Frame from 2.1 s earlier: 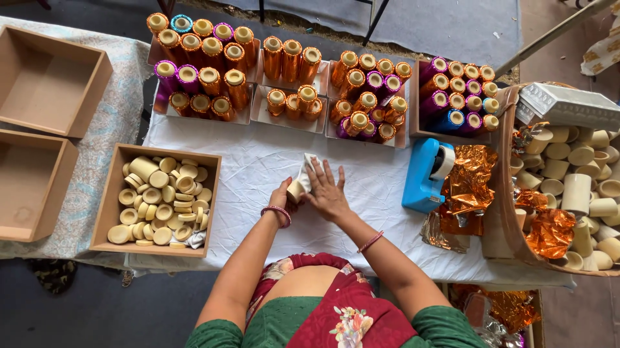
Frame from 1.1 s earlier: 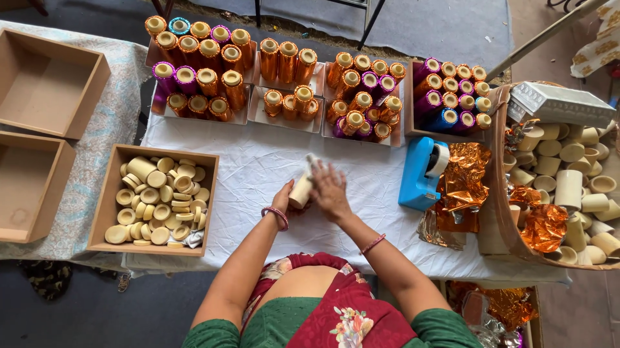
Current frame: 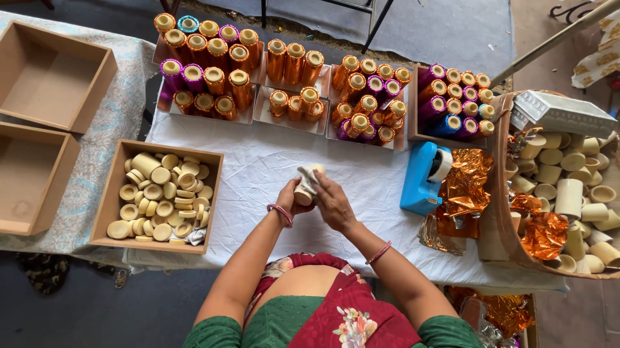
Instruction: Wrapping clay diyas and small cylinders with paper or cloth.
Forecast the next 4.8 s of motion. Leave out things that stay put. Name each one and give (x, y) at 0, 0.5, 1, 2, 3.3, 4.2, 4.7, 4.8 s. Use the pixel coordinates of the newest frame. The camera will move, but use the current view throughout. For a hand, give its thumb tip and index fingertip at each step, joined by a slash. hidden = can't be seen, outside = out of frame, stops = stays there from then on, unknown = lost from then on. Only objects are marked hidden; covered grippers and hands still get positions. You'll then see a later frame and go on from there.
small white cloth: (307, 180) (303, 178) (321, 174) (314, 178) (304, 174) (299, 202) (306, 194) (308, 192)
left hand: (299, 178)/(310, 183) (295, 178)/(304, 182) (302, 177)/(306, 182) (299, 180)/(307, 184) (295, 178)/(302, 186) (298, 182)/(304, 189) (326, 195)/(324, 189) (378, 243)/(385, 216)
right hand: (313, 198)/(310, 181) (299, 210)/(303, 177) (324, 184)/(319, 164) (317, 183)/(315, 171) (307, 204)/(299, 191) (306, 205)/(297, 194) (316, 203)/(312, 196) (312, 204)/(306, 196)

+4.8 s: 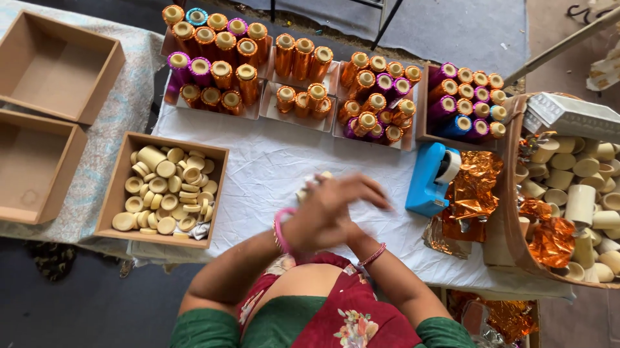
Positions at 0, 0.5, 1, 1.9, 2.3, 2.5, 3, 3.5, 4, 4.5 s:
cream cylinder: (316, 187) (316, 191) (317, 191) (308, 178) (301, 189) (305, 179) (302, 184) (306, 175) (308, 177) (307, 183)
small white cloth: (309, 187) (315, 185) (304, 196) (318, 182) (300, 178) (293, 191) (324, 165) (297, 182) (297, 188) (304, 174)
left hand: (377, 235)/(386, 209) (362, 334)/(417, 334) outside (301, 167)/(303, 165) (299, 171)/(308, 174) (296, 169)/(312, 177) (296, 168)/(310, 175) (294, 165)/(307, 170) (296, 166)/(312, 167) (299, 165)/(311, 171)
right hand: (313, 198)/(307, 190) (321, 194)/(315, 181) (316, 199)/(307, 190) (312, 182)/(319, 168) (311, 189)/(302, 175) (302, 204)/(293, 195) (330, 178)/(327, 162) (304, 194)/(298, 183) (303, 204)/(295, 197) (313, 194)/(306, 185)

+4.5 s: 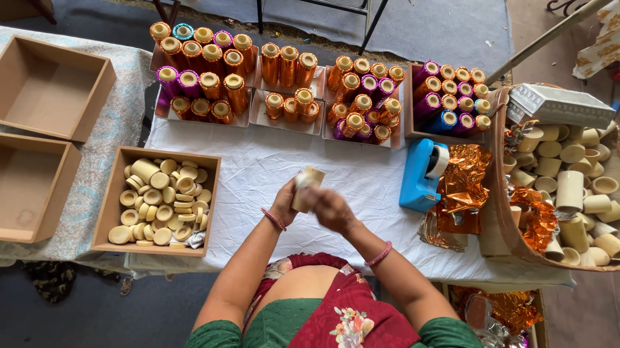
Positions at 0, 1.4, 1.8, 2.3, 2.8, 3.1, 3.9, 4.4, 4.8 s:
small white cloth: (303, 181) (301, 194) (311, 184) (308, 183) (309, 186) (309, 185) (305, 187) (296, 188) (296, 189)
left hand: (298, 172)/(310, 178) (296, 168)/(311, 175) (311, 190)/(304, 170) (308, 185)/(305, 165) (308, 192)/(308, 173) (307, 195)/(305, 175) (296, 179)/(295, 168) (289, 174)/(300, 171) (287, 172)/(303, 174)
right hand: (313, 200)/(306, 192) (308, 208)/(301, 205) (319, 195)/(312, 186) (314, 196)/(307, 189) (313, 202)/(307, 192) (314, 195)/(309, 186) (309, 206)/(303, 196) stops

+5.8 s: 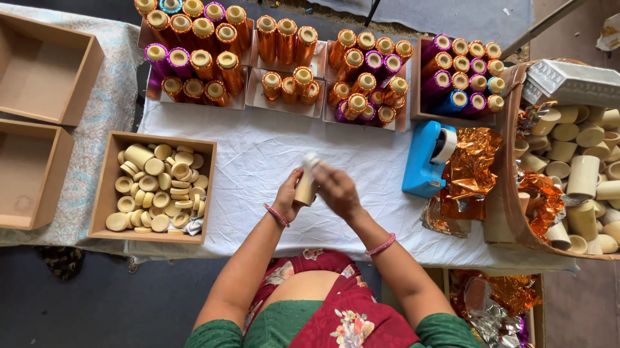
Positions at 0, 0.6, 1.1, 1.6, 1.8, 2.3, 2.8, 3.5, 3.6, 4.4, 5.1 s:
cream cylinder: (307, 186) (308, 184) (308, 175) (310, 174) (305, 180) (308, 181) (309, 177) (308, 175) (307, 180) (310, 173) (303, 176)
small white cloth: (312, 163) (317, 156) (298, 190) (299, 188) (328, 157) (307, 172) (301, 183) (299, 190) (326, 158) (298, 188) (312, 154)
right hand: (316, 184)/(315, 171) (321, 176)/(319, 164) (310, 204)/(299, 200) (309, 203)/(299, 202) (333, 167)/(331, 158) (321, 186)/(316, 181) (316, 199)/(305, 190) (312, 202)/(303, 196) (329, 174)/(325, 163) (309, 202)/(297, 197) (325, 176)/(316, 164)

